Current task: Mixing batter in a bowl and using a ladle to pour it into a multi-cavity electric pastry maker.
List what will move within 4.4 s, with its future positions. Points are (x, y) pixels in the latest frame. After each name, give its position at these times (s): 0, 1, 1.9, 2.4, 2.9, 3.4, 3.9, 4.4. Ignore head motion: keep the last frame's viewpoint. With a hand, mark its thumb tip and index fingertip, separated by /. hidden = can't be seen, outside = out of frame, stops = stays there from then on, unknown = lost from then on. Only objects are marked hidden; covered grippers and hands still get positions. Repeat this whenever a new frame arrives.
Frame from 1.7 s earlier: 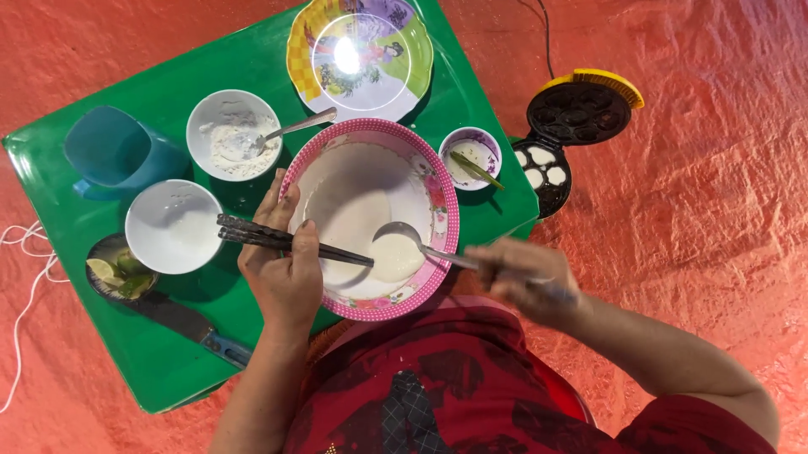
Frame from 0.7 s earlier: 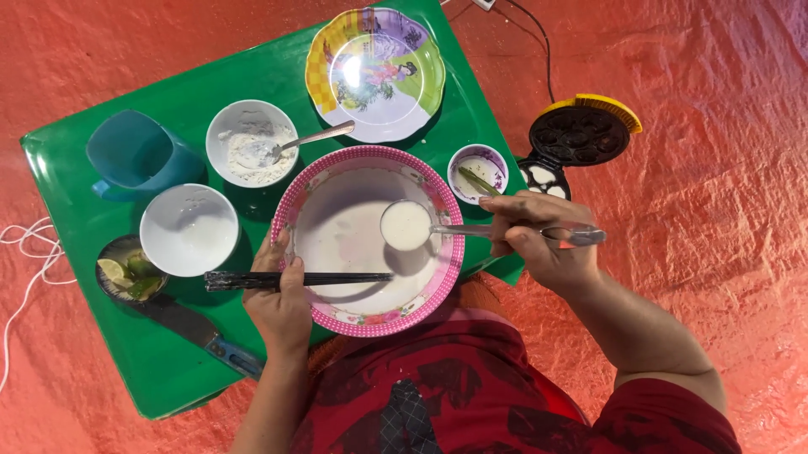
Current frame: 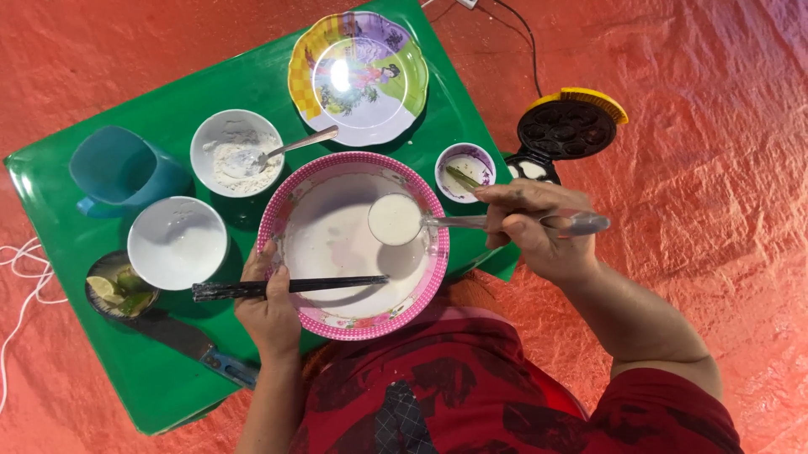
metal ladle: (452, 222) (660, 206) (592, 220) (597, 219) stops
pair of black chopsticks: (290, 286) (309, 290) (261, 308) (281, 302) (290, 299) (292, 299) (299, 297) (314, 292)
pink-rimmed mixing bowl: (353, 246) (328, 249) (267, 264) (286, 259) (295, 255) (297, 254) (304, 253) (317, 249)
left hand: (280, 270)/(273, 248) (269, 277)/(259, 255) (195, 291)/(209, 292) (221, 295)/(212, 270) (235, 285)/(232, 270) (236, 283)/(223, 265) (243, 282)/(232, 264) (262, 278)/(253, 262)
right hand: (504, 216)/(479, 195) (722, 207)/(710, 199) (623, 221)/(607, 225) (626, 223)/(617, 219) (630, 221)/(624, 215) (628, 217)/(623, 211) (631, 219)/(625, 212) (639, 220)/(631, 214)

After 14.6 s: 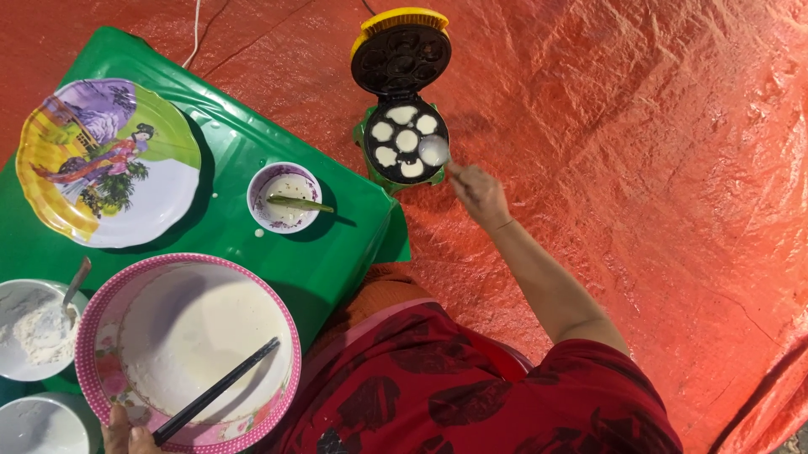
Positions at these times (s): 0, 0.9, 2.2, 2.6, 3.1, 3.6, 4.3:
metal ladle: (447, 164) (451, 174) (262, 306) stops
pair of black chopsticks: (210, 393) (201, 403) (209, 393) (227, 390) (226, 392) (218, 391) (171, 426)
pink-rimmed mixing bowl: (188, 356) (185, 359) (202, 346) (209, 348) (210, 349) (203, 348) (212, 339)
electric pastry maker with yellow lid: (403, 98) (403, 98) (378, 96) (393, 97) (385, 128) (402, 130) (375, 159)
left hand: (132, 430)/(118, 411) (125, 437)/(109, 415) (139, 421)/(118, 399) (142, 406)/(125, 385) (153, 415)/(134, 393) (147, 419)/(133, 394) (148, 419)/(124, 409)
right hand: (453, 179)/(449, 171) (481, 162)/(474, 159) (380, 18)/outside (398, 28)/(382, 12) (407, 132)/(379, 103) (400, 190)/(377, 165) (414, 232)/(409, 210)

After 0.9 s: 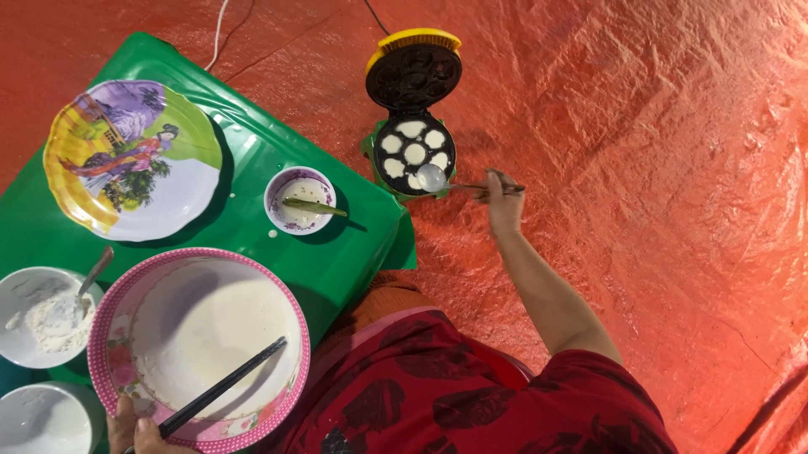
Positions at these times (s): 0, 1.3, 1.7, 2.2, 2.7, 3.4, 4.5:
metal ladle: (460, 187) (277, 301) (277, 301) (277, 301) (277, 301) (277, 301) (163, 423)
pair of black chopsticks: (211, 395) (216, 387) (232, 387) (229, 389) (224, 387) (179, 417) outside
pink-rimmed mixing bowl: (198, 351) (212, 340) (216, 344) (216, 345) (211, 343) (221, 335) (188, 387)
electric pastry maker with yellow lid: (413, 112) (396, 108) (407, 110) (399, 139) (414, 142) (390, 168) (390, 168)
left hand: (137, 423)/(122, 401) (147, 411)/(127, 387) (149, 397)/(133, 376) (157, 409)/(140, 386) (153, 410)/(141, 384) (157, 408)/(134, 397) outside
right hand: (491, 175)/(483, 172) (403, 35)/(389, 6) (416, 46)/(402, 31) (420, 144)/(395, 115) (409, 200)/(388, 175) (423, 240)/(418, 219) (260, 395)/(238, 407)

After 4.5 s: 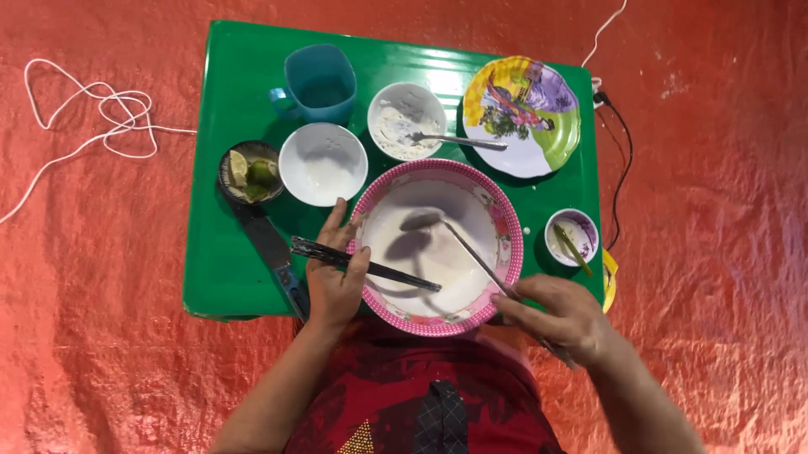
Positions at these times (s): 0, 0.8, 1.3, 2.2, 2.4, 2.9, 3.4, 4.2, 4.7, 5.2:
metal ladle: (477, 259) (486, 246) (458, 285) (458, 285) (458, 285) (458, 285) (458, 285) (441, 290) (442, 297) (440, 298)
pair of black chopsticks: (365, 265) (357, 307) (422, 317) (429, 296) (428, 297) (431, 295) (431, 297) (418, 317) (417, 320) (415, 325)
metal spoon: (452, 140) (452, 140) (452, 140) (445, 117) (438, 117) (444, 144) (442, 155) (461, 128) (456, 124) (459, 119)
left hand: (365, 249)/(360, 217) (375, 292)/(375, 287) (454, 364)/(443, 315) (442, 342)/(453, 312) (446, 345)/(466, 320) (458, 340)/(474, 329) (457, 335)/(469, 327) (466, 355)/(462, 330) (465, 373)/(457, 335) (462, 370)/(460, 339)
right hand: (511, 310)/(498, 300) (506, 306)/(505, 282) (588, 372)/(536, 307) (471, 117)/(464, 103) (450, 119)/(436, 117) (451, 160)/(446, 148) (454, 178)/(444, 169) (489, 118)/(475, 118) (493, 111)/(480, 114) (500, 109)/(487, 110)

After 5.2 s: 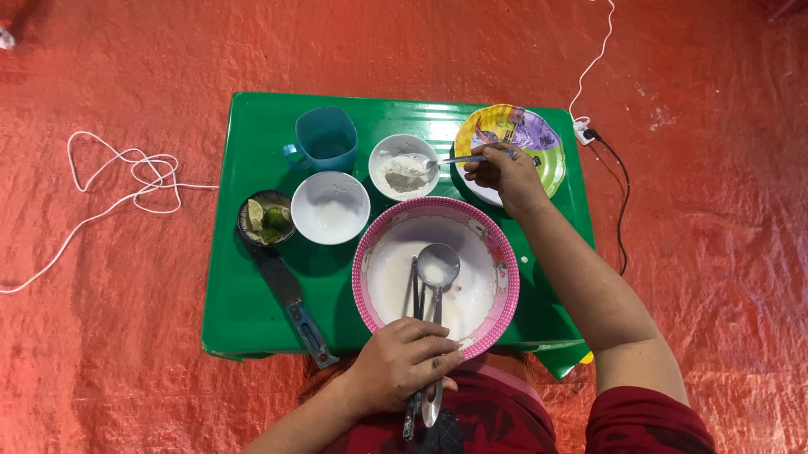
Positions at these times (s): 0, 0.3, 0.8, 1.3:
pair of black chopsticks: (417, 344) (415, 350) (417, 358) (418, 361)
metal spoon: (452, 160) (461, 157) (479, 196) (474, 198)
left hand: (463, 386)/(460, 357) (462, 394)/(461, 363) (463, 403)/(465, 371) (467, 409)/(463, 373)
right hand: (486, 149)/(474, 151) (502, 147)/(489, 148) (520, 185)/(506, 185) (518, 196)/(503, 193)

